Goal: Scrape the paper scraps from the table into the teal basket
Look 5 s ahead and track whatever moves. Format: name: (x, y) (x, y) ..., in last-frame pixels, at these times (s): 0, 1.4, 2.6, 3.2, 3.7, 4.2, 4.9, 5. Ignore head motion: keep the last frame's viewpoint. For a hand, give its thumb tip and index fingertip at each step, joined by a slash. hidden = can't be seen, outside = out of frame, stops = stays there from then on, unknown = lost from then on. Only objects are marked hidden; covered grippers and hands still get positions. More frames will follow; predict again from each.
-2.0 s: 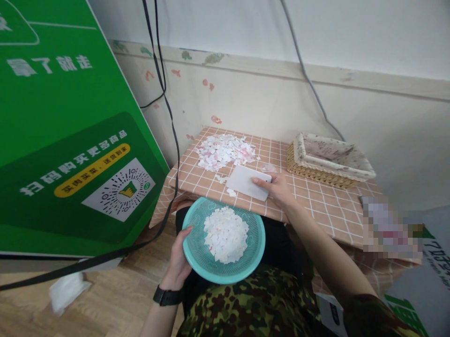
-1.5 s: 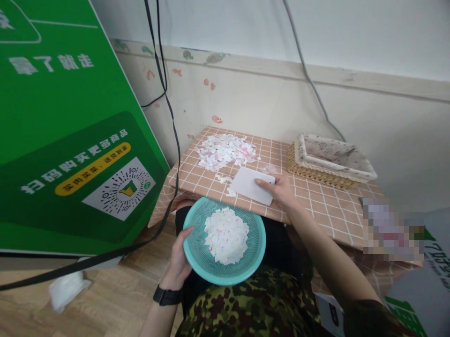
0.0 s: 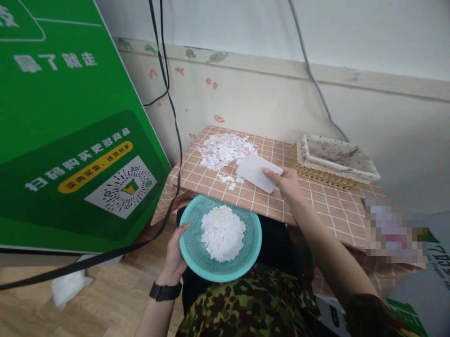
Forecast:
white plastic scraper: (259, 173) (268, 179) (256, 172) (252, 176) (252, 184) (250, 173) (246, 175) (240, 177)
right hand: (264, 174)/(263, 176) (272, 177)/(271, 175) (264, 170)/(264, 174) (256, 173)/(257, 175) (259, 181)/(258, 181) (255, 171)/(254, 174) (250, 171)/(251, 173) (247, 171)/(248, 174)

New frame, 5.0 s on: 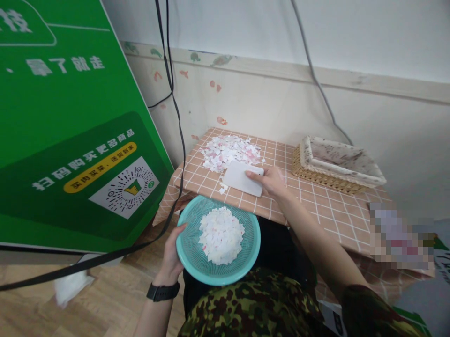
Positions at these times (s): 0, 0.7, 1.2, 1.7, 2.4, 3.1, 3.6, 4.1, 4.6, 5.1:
teal plastic basket: (219, 241) (214, 238) (211, 237) (210, 244) (209, 254) (201, 246) (231, 246) (229, 251) (220, 245) (217, 244)
white plastic scraper: (243, 179) (240, 183) (244, 171) (228, 190) (286, 169) (239, 156) (247, 159) (242, 156) (244, 163) (253, 162)
left hand: (189, 227)/(194, 223) (183, 222)/(190, 217) (181, 222)/(187, 217) unknown
right hand: (251, 173)/(251, 176) (245, 181)/(244, 181) (250, 167)/(250, 168) (237, 188)/(235, 191) (291, 170)/(288, 168) (246, 158)/(241, 157) (252, 157)/(248, 161) (247, 156)/(243, 157) (250, 162)/(246, 164) (257, 159)/(257, 161)

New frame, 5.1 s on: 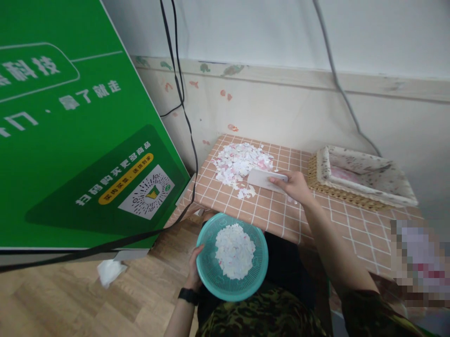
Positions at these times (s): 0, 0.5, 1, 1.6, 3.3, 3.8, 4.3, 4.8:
white plastic scraper: (266, 181) (270, 192) (265, 193) (257, 193) (262, 182) (257, 179) stops
right hand: (271, 179)/(270, 178) (276, 194)/(272, 191) (270, 196)/(267, 196) (262, 191)/(262, 196) (268, 183)/(265, 184) (263, 180)/(260, 182) (260, 183)/(257, 182) (259, 182)/(256, 182)

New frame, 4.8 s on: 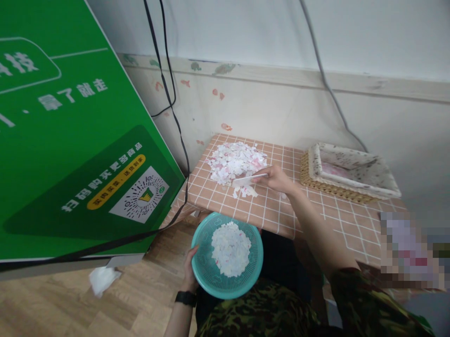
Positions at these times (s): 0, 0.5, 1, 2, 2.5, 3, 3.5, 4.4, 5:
teal plastic basket: (227, 256) (227, 256) (227, 256) (233, 261) (236, 263) (239, 257) (237, 255) (236, 255) (232, 254)
white plastic scraper: (250, 179) (245, 178) (264, 190) (262, 184) (271, 202) (276, 210) (257, 225) (262, 209) (259, 196)
left hand: (198, 247)/(202, 246) (198, 247)/(203, 246) (199, 248)/(204, 245) (204, 251)/(209, 249) (206, 252)/(210, 250) (207, 242)/(213, 239) (206, 237)/(212, 236) (206, 238)/(212, 236) (203, 237)/(208, 235)
right hand: (253, 180)/(250, 180) (249, 180)/(245, 179) (269, 192)/(264, 189) (265, 186)/(263, 187) (278, 207)/(272, 201) (279, 219)/(272, 212) (267, 226)/(258, 221) (268, 215)/(260, 209) (263, 199)/(259, 198)

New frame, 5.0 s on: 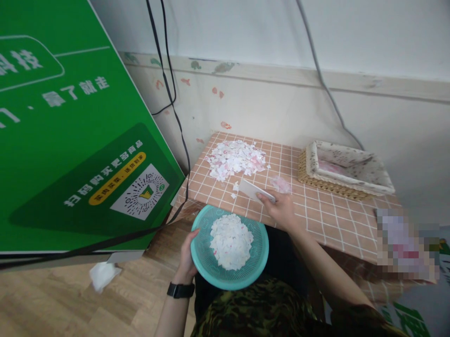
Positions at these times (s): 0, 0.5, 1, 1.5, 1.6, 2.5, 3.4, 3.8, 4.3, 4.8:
teal plastic basket: (230, 247) (229, 247) (229, 248) (229, 247) (229, 247) (224, 246) (221, 247) (217, 248) stops
white plastic scraper: (257, 192) (251, 191) (257, 185) (253, 195) (250, 201) (235, 215) (229, 173) (223, 173) stops
left hand: (202, 231)/(207, 229) (200, 231)/(206, 229) (201, 231)/(206, 230) (201, 232)/(205, 229) (200, 231)/(205, 229) (195, 231)/(201, 229) (191, 236)/(197, 234) (186, 239)/(192, 237) stops
right hand: (260, 195)/(256, 193) (256, 193)/(252, 192) (260, 189)/(256, 187) (259, 198)/(254, 195) (257, 205)/(251, 202) (243, 214)/(234, 209) (236, 176)/(233, 175) (229, 173)/(229, 176) stops

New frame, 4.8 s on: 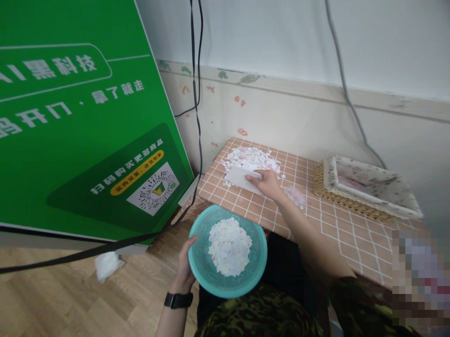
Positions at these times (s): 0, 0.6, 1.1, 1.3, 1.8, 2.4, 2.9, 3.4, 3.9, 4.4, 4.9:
white plastic scraper: (243, 180) (238, 177) (237, 178) (236, 178) (239, 178) (237, 180) (241, 179) (240, 180) (250, 186) (247, 189) (264, 195)
right hand: (247, 177)/(249, 182) (241, 175)/(244, 179) (239, 175)/(242, 180) (238, 176)/(241, 181) (241, 175)/(244, 180) (241, 177)/(246, 182) (242, 177)/(248, 182) (243, 177)/(246, 182) (255, 185)/(255, 188) (254, 189)/(248, 188) (267, 196)/(264, 197)

